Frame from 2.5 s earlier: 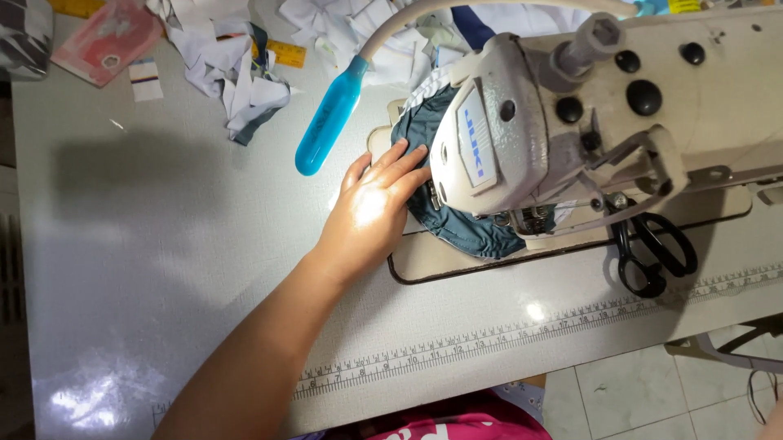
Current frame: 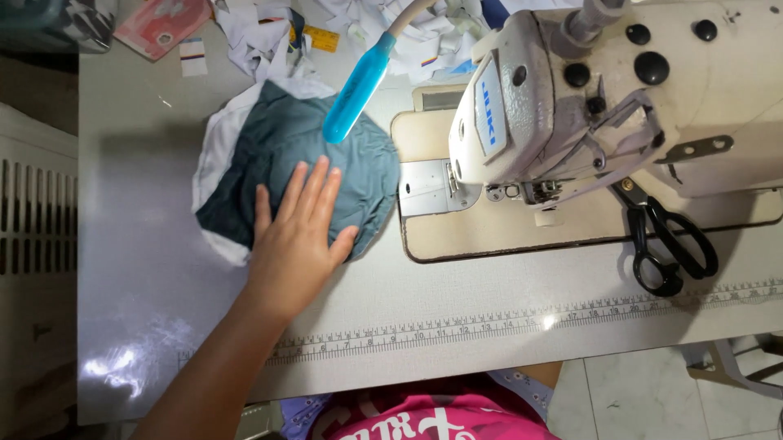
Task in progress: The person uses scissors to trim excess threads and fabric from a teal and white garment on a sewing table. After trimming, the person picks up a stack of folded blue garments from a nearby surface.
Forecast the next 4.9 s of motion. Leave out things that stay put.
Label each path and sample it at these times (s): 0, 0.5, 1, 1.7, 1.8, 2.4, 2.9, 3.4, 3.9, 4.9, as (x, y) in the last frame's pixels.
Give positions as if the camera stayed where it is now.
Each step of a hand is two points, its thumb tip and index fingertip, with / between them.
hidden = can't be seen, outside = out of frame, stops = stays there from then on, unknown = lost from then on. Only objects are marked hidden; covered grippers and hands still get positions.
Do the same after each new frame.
round teal and white fabric piece: (297, 169) (282, 241) (281, 248) (274, 256) (276, 251) (280, 244) (280, 248) (283, 246) (286, 244) (261, 244)
black tailor's scissors: (644, 210) (644, 210) (630, 223) (617, 324) (560, 333) (467, 288) (462, 276) (445, 265) (445, 270) (421, 342)
left hand: (355, 230)/(338, 172) (336, 218)/(337, 187) (357, 206)/(360, 199) (346, 201)/(346, 208) (344, 196)/(343, 206) (352, 192)/(347, 204) (337, 194)/(308, 197) (345, 190)/(313, 192) (349, 181)/(331, 192) (313, 211)/(297, 224)

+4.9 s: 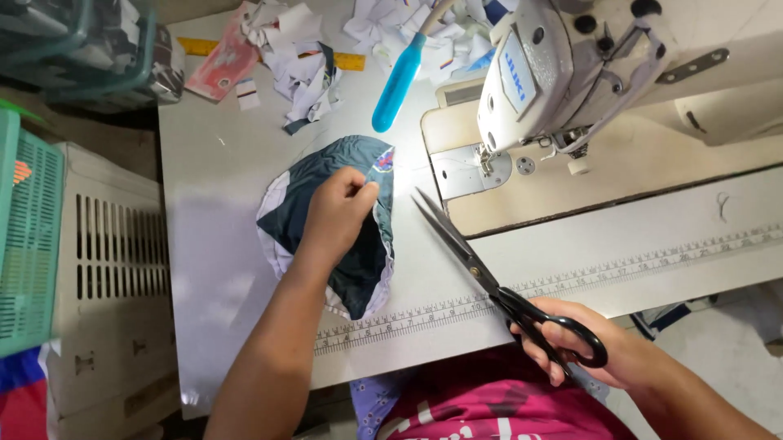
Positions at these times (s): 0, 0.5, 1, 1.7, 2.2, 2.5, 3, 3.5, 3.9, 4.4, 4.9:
round teal and white fabric piece: (330, 222) (333, 224) (334, 225) (326, 221) (334, 223) (335, 233) (346, 244) (421, 255) (419, 257) (449, 249) (458, 248)
black tailor's scissors: (486, 281) (453, 262) (444, 263) (659, 239) (681, 118) (669, 119) (669, 119) (669, 119) (669, 119) (673, 112) (678, 151)
left hand: (370, 189)/(358, 201) (373, 193)/(363, 204) (374, 194)/(364, 206) (434, 215)/(448, 197) (348, 169)/(351, 128) (377, 266)/(336, 204) (411, 308)/(370, 241) (325, 269)/(337, 242) (359, 245)/(356, 238) (394, 217)/(385, 229) (379, 233)/(369, 242)
right hand: (541, 326)/(517, 337) (500, 302)/(474, 319) (487, 304)/(463, 317) (676, 312)/(691, 288) (674, 179)/(714, 146) (635, 205)/(635, 196) (452, 336)/(428, 294) (478, 298)/(459, 278) (568, 234)/(554, 219) (689, 171)/(706, 137) (700, 219)/(722, 221)

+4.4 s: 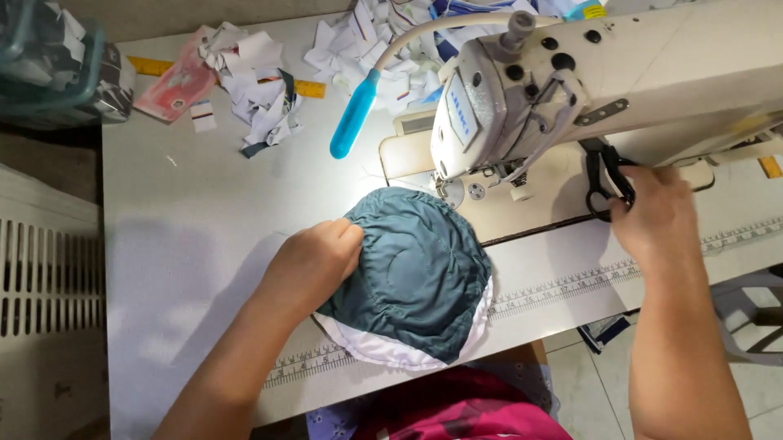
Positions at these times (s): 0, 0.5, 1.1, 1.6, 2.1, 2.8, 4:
round teal and white fabric piece: (406, 276) (414, 275) (414, 275) (414, 275) (413, 275) (252, 189) (339, 285)
black tailor's scissors: (597, 152) (605, 185) (493, 276) (462, 269) (495, 263) (527, 266) (532, 299)
left hand: (349, 247)/(340, 259) (333, 263)/(324, 273) (331, 264)/(333, 268) (331, 266)/(332, 269) (195, 225)/(187, 198) (236, 234)/(224, 250) (383, 304)/(384, 306)
right hand: (613, 203)/(625, 174) (626, 245)/(644, 247) (548, 331)/(534, 280) (518, 309)/(505, 271) (553, 311)/(541, 272) (578, 318)/(573, 281) (592, 340)/(582, 304)

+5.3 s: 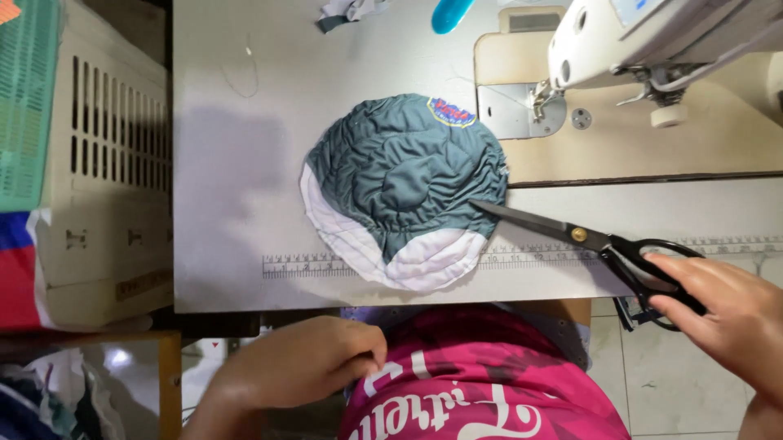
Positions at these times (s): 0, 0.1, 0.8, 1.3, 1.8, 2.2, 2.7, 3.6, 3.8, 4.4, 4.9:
round teal and white fabric piece: (405, 189) (405, 189) (405, 189) (405, 189) (405, 189) (405, 189) (421, 207) (447, 201) (447, 201) (441, 198) (470, 280)
black tailor's scissors: (593, 241) (597, 230) (630, 230) (666, 231) (688, 218) (752, 175) (756, 154) (767, 100) (767, 100) (755, 109) (756, 119)
left hand: (373, 354)/(365, 368) (372, 348)/(357, 346) (333, 324)/(340, 310) (362, 319)/(371, 309) (371, 307)/(365, 307) (453, 310)/(457, 265) (442, 274)/(445, 230) (491, 173)/(507, 130) (487, 208)/(515, 156) (515, 254)/(526, 205) (458, 358)/(522, 338)
right hand: (654, 295)/(652, 254) (650, 285)/(652, 247) (671, 292)/(677, 251) (713, 300)/(718, 254) (725, 288)/(742, 248) (736, 249)/(760, 234) unknown

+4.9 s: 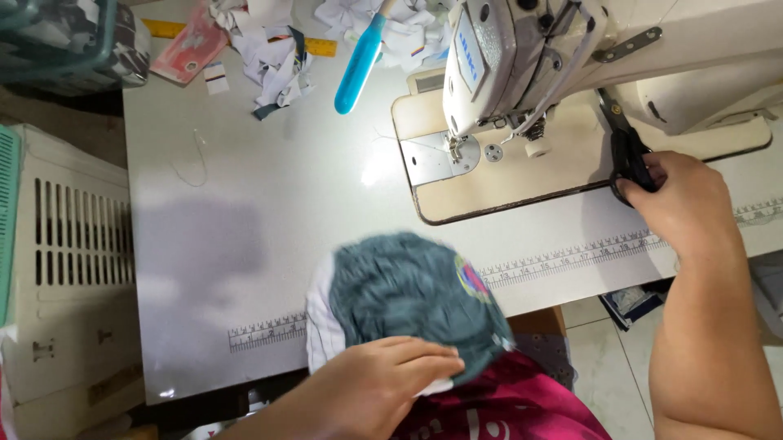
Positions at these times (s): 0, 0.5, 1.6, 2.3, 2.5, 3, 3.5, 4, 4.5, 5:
round teal and white fabric piece: (407, 312) (382, 252) (391, 265) (399, 281) (399, 283) (399, 282) (399, 281) (395, 282) (365, 279) (348, 280)
black tailor's scissors: (621, 128) (667, 249) (526, 319) (524, 321) (519, 318) (515, 317) (511, 321) (509, 321) (576, 295) (630, 141)
left hand: (407, 387)/(459, 356) (394, 200)/(405, 162) (447, 300)/(459, 266) (454, 329)/(468, 293) (454, 334)/(470, 295) (456, 330)/(470, 294) (455, 330)/(470, 294) (449, 335)/(465, 298) (439, 336)/(435, 291) (417, 292)/(399, 236)
right hand: (620, 183)/(632, 169) (695, 312)/(683, 282) (577, 384)/(535, 369) (575, 383)/(525, 369) (567, 381)/(522, 365) (554, 372)/(519, 366) (525, 378)/(523, 371) (526, 387)/(532, 378) (582, 365)/(594, 349) (623, 204)/(672, 170)

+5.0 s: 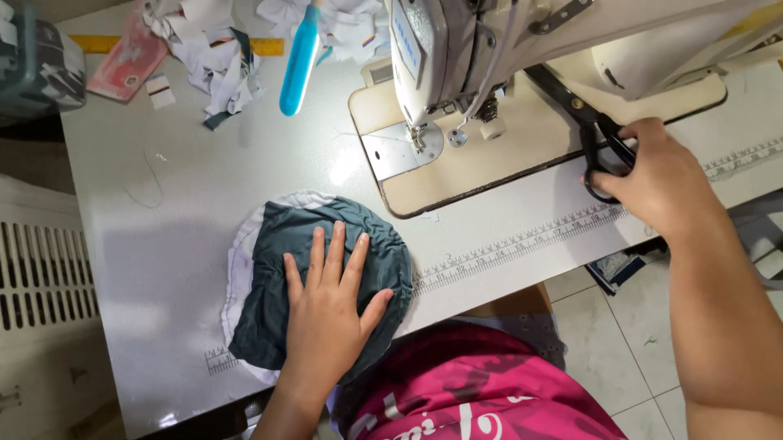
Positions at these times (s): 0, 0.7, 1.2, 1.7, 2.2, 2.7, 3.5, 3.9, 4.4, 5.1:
round teal and white fabric piece: (318, 288) (317, 279) (317, 279) (320, 287) (348, 286) (390, 269) (402, 255) (444, 316) (396, 275) (389, 269)
left hand: (390, 292)/(366, 238) (388, 287)/(365, 235) (388, 286)/(365, 234) (348, 253)/(337, 206) (335, 280)/(307, 231) (327, 278)/(296, 230) (373, 367)/(369, 305) (337, 344)/(347, 325) (410, 275)/(393, 223) (400, 290)/(359, 224)
right hand: (585, 179)/(629, 140) (443, 280)/(423, 239) (603, 292)/(617, 295) (372, 303)/(352, 253) (399, 283)/(379, 243) (429, 304)/(429, 237) (456, 338)/(413, 293) (504, 276)/(498, 254) (420, 252)/(404, 213) (393, 238)/(395, 230)

